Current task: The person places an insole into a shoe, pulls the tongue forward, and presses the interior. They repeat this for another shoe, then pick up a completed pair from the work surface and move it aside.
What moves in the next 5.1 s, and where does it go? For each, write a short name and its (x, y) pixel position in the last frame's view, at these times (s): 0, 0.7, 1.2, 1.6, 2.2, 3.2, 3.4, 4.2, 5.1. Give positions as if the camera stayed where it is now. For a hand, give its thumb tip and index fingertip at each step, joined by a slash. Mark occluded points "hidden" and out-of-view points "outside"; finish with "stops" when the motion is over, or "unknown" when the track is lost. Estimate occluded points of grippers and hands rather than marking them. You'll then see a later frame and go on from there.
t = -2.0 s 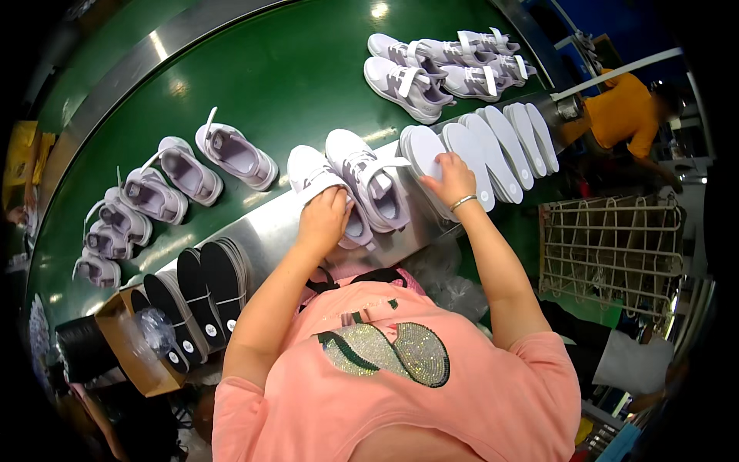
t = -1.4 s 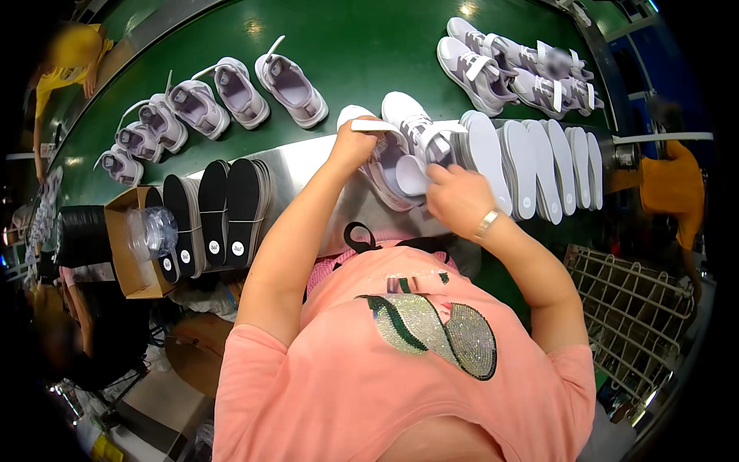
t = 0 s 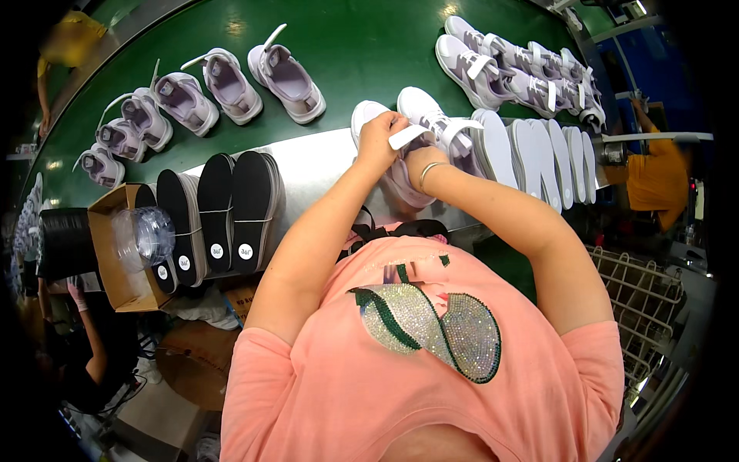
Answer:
white and lilac sneaker: (387, 156) (394, 155) (379, 141) stops
white and lilac sneaker: (436, 129) (436, 129) (436, 129) (436, 129) (445, 140) (439, 159) (440, 160) (444, 160) (455, 166)
light grey insole: hidden hidden hidden (526, 161) (538, 155) (498, 209) (485, 200) hidden hidden
left hand: (407, 120)/(403, 124) (409, 121)/(407, 125) (432, 152)/(415, 101) (134, 207)/(130, 195) (443, 164)/(460, 115) (450, 134)/(445, 132) (456, 139)/(447, 135) (462, 139)/(454, 137) (473, 146)/(463, 145)
right hand: (414, 176)/(413, 169) (407, 148)/(405, 155) (450, 165)/(445, 174) (484, 175)/(488, 163) (525, 162)/(537, 156) (474, 199)/(479, 202) (468, 188)/(473, 189) (458, 189)/(460, 188) (477, 165)/(466, 170)

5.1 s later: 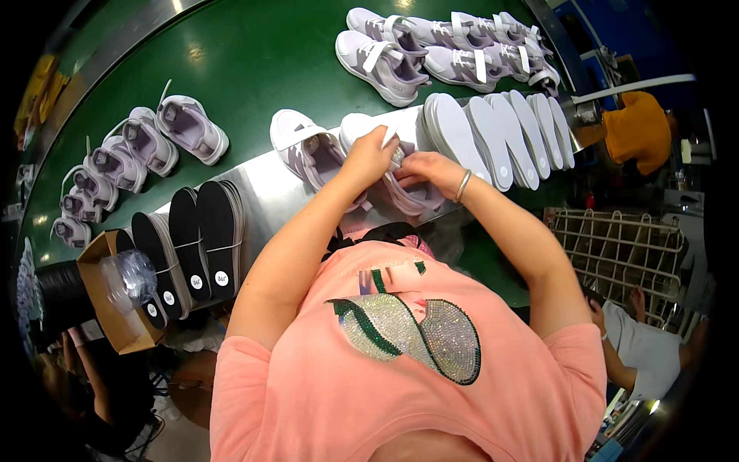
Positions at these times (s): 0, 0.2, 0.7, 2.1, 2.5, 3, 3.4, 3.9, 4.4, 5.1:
white and lilac sneaker: (387, 164) (388, 162) (251, 82) stops
white and lilac sneaker: (380, 68) (380, 68) (380, 68) (354, 58) (345, 134) (359, 137) (358, 146) (360, 148) (368, 150) (375, 148)
white and lilac sneaker: (382, 30) (382, 30) (382, 30) (391, 32) (387, 115) (410, 127) stops
light grey insole: hidden hidden hidden (467, 140) (467, 140) (462, 126) (414, 154) (393, 161) hidden hidden
left hand: (398, 140)/(389, 141) (398, 137)/(391, 135) (376, 161)/(377, 148) (323, 126)/(312, 116) (370, 157)/(344, 125) (378, 137)/(376, 128) (370, 117)/(368, 119) (371, 118)/(369, 119) stops
right hand: (405, 160)/(397, 167) (403, 158)/(402, 168) (424, 166)/(417, 166) (388, 86)/(393, 72) (397, 185)/(394, 162) (458, 152)/(472, 138) (445, 179)/(451, 175) (408, 175)/(413, 167) (389, 169)/(390, 169) (377, 172)/(376, 169)

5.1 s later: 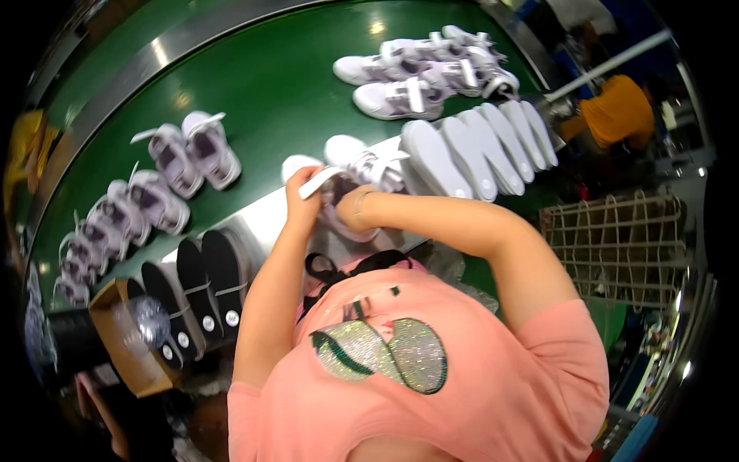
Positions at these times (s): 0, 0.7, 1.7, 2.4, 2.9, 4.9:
white and lilac sneaker: (365, 165) (365, 165) (365, 165) (377, 182) (382, 187) (399, 179)
light grey insole: hidden (466, 156) (466, 156) (483, 149) (401, 197) (413, 196)
left hand: (322, 172)/(326, 170) (309, 170)/(310, 166) (251, 211)/(221, 188) (386, 178)/(378, 164) (388, 170)/(382, 167) (401, 154)/(391, 148)
right hand: (338, 220)/(339, 215) (352, 187)/(353, 200) (402, 192)/(402, 179) (482, 146)/(482, 152) (408, 209)/(413, 197) (435, 165)/(434, 174)

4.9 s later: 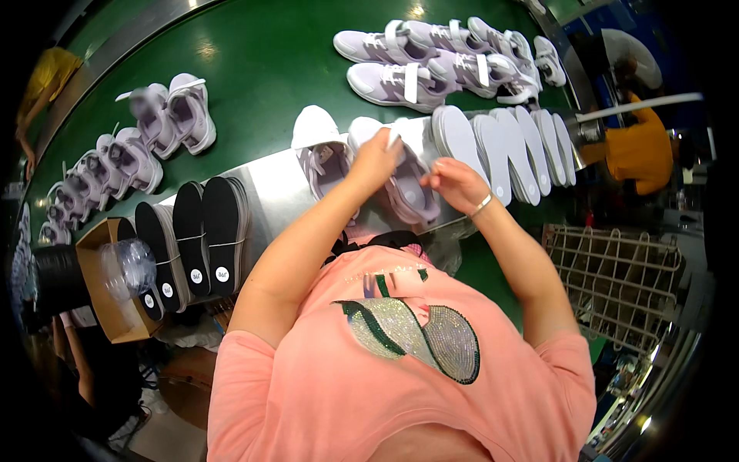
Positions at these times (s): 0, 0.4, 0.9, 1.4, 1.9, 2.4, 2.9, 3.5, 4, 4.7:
white and lilac sneaker: (322, 156) (322, 156) (312, 157) (238, 77) (229, 91) stops
white and lilac sneaker: (395, 171) (398, 167) (358, 154) (279, 75) (274, 81) stops
white and lilac sneaker: (469, 72) (469, 72) (469, 72) (468, 65) (371, 117) (371, 159) (379, 173) (364, 165) (367, 165) (373, 164)
white and lilac sneaker: (441, 38) (441, 38) (441, 38) (441, 38) (385, 72) (429, 128) stops
light grey insole: (409, 191) (418, 189) (367, 180) hidden hidden hidden hidden hidden hidden hidden
light grey insole: (462, 150) (462, 150) (462, 150) (462, 150) (462, 150) (462, 150) (481, 135) (384, 170) hidden hidden
left hand: (403, 144)/(395, 135) (291, 166)/(298, 148) (325, 192)/(286, 152) (251, 83)/(227, 51) (376, 151)/(347, 123) (380, 179)/(373, 146) (389, 144)/(383, 148) (373, 128)/(368, 136) stops
right hand: (438, 164)/(435, 175) (442, 178)/(436, 171) (379, 188)/(384, 177) (431, 79)/(428, 55) (387, 117)/(392, 113) (449, 164)/(453, 153) (478, 152)/(487, 146) (391, 186)/(391, 177) (400, 189)/(399, 185) (390, 178)/(394, 175)

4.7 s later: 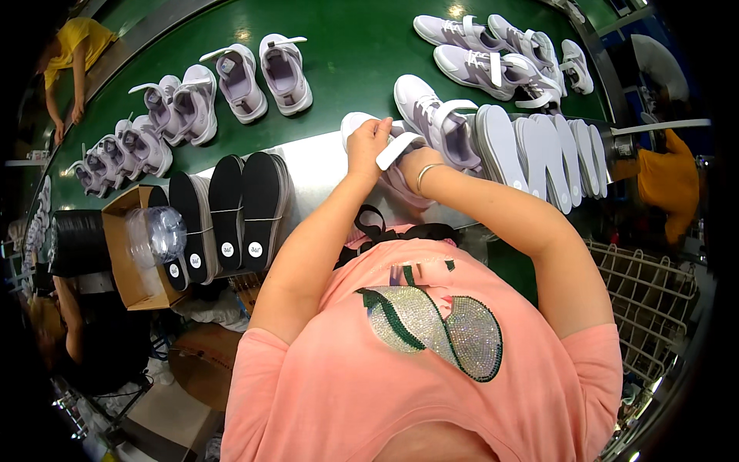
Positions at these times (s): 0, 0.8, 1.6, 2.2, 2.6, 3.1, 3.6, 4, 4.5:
white and lilac sneaker: (436, 124) (436, 124) (436, 124) (436, 124) (451, 144) (456, 161) stops
light grey insole: hidden hidden (541, 164) (541, 164) (541, 156) (497, 194) (485, 168) hidden hidden
left hand: (388, 120)/(386, 130) (401, 124)/(397, 133) (413, 159)/(416, 150) (361, 141)/(334, 94) (449, 144)/(442, 121) (463, 140)/(450, 137) (460, 137)/(448, 139) (462, 137)/(453, 139) (465, 135)/(455, 137)
right hand: (403, 176)/(409, 173) (402, 153)/(399, 159) (441, 165)/(439, 167) (474, 173)/(482, 157) (532, 166)/(547, 161) (486, 187)/(487, 191) (503, 198)/(506, 188) (468, 180)/(470, 178) (478, 183)/(480, 180)

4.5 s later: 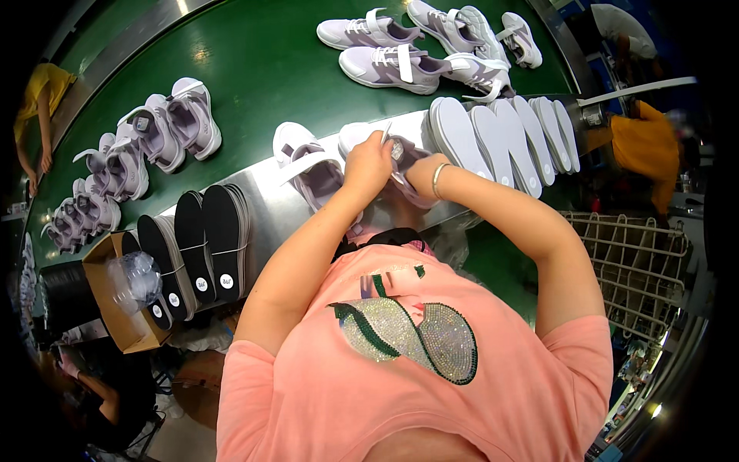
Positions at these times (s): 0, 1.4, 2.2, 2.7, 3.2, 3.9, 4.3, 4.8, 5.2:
white and lilac sneaker: (309, 169) (309, 169) (230, 92) (227, 97) stops
white and lilac sneaker: (389, 164) (393, 164) (276, 84) (271, 77) stops
white and lilac sneaker: (390, 68) (390, 68) (390, 68) (390, 68) (368, 73) (361, 143) (367, 145) (368, 155) (376, 153)
white and lilac sneaker: (366, 32) (366, 32) (366, 32) (366, 32) (367, 27) (417, 120) stops
white and lilac sneaker: (476, 73) (476, 73) (460, 78) (423, 28) (407, 24) stops
light grey insole: (462, 141) (462, 141) (462, 141) (462, 141) (462, 141) (473, 130) (473, 128) (417, 171) (403, 160)
left hand: (392, 142)/(383, 145) (114, 282)/(101, 285) (256, 95)/(227, 72) (422, 106)/(427, 83) (403, 107)/(398, 99) (388, 174)/(346, 143) (389, 137)/(385, 127) (373, 121)/(373, 126) (376, 123)/(374, 122)
right hand: (417, 189)/(421, 185) (425, 189)/(428, 166) (493, 88)/(476, 67) (442, 30)/(452, 32) (404, 59)/(404, 57) (471, 155)/(481, 145) (470, 151)/(484, 146) (453, 195)/(455, 192) (411, 182)/(416, 166)

